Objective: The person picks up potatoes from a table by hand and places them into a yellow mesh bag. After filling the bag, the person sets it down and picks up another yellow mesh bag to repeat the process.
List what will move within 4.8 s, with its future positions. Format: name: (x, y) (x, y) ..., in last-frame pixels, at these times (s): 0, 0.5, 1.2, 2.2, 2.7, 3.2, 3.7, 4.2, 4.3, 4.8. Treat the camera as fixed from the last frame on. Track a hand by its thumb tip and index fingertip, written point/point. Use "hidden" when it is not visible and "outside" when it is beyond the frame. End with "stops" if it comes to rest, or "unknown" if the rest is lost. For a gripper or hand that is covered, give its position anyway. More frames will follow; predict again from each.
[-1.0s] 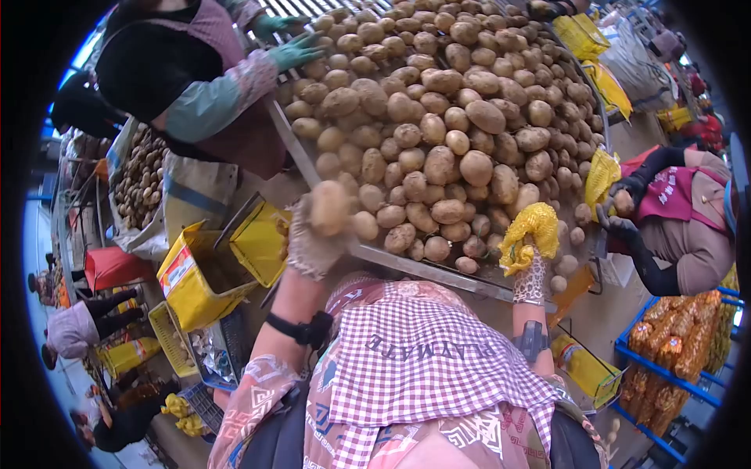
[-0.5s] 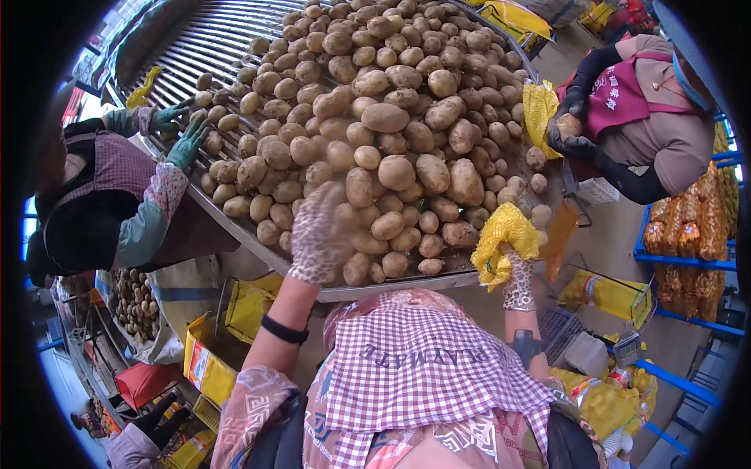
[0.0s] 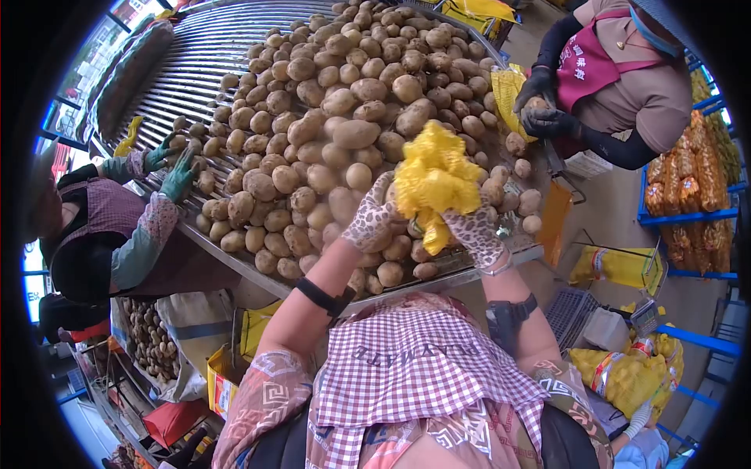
yellow mesh bag: (437, 182) (391, 204) (360, 224) hidden hidden (427, 211) (401, 216) (382, 224) (394, 229) (424, 223)
smooth pale potato: (395, 199) (362, 227) (344, 269) hidden hidden hidden hidden hidden hidden hidden
oval brown potato: (411, 180) (411, 180) (411, 180) (411, 180) (419, 179) hidden hidden hidden (356, 238) (287, 291)
left hand: (412, 213)/(409, 183) (350, 201)/(373, 197) (311, 240)/(339, 232) (284, 311)/(277, 311) (417, 192)/(430, 167) (394, 202)/(415, 195) (375, 210)/(396, 206) (342, 208)/(379, 203) (335, 211)/(370, 206) (263, 270)/(285, 269)
right hand: (437, 208)/(450, 179) (404, 223)/(409, 197) (360, 241)/(359, 218) unknown

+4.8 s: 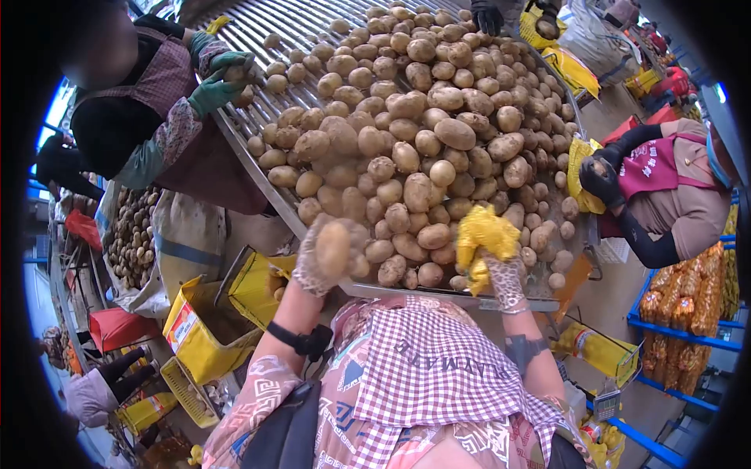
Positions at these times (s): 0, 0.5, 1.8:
yellow mesh bag: (485, 240) (509, 248) (477, 191)
left hand: (321, 216)/(347, 225) (320, 224)/(319, 213) (454, 180)/(464, 191)
right hand: (477, 249)/(489, 236) (505, 251)/(513, 242) (465, 209)/(480, 194)

